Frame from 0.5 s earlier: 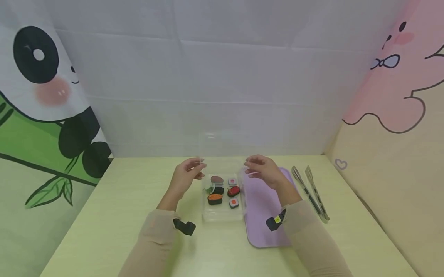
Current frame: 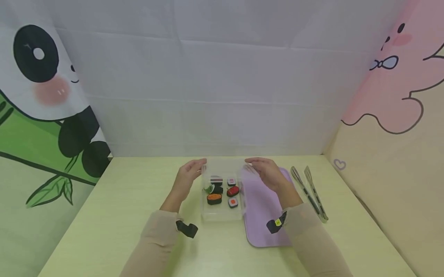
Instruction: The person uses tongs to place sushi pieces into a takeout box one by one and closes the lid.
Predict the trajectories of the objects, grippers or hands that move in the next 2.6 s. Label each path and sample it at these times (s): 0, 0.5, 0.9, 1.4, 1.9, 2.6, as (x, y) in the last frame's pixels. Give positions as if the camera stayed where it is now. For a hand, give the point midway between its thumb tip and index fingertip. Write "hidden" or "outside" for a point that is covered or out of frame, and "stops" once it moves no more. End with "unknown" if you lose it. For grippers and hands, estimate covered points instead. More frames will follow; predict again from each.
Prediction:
clear plastic takeout box lid: (224, 160) (224, 175) (223, 180) (223, 186) stops
left hand: (199, 162) (198, 169) (198, 172) (202, 177) (203, 186) (203, 186)
right hand: (242, 162) (236, 170) (235, 172) (233, 178) (230, 185) (230, 186)

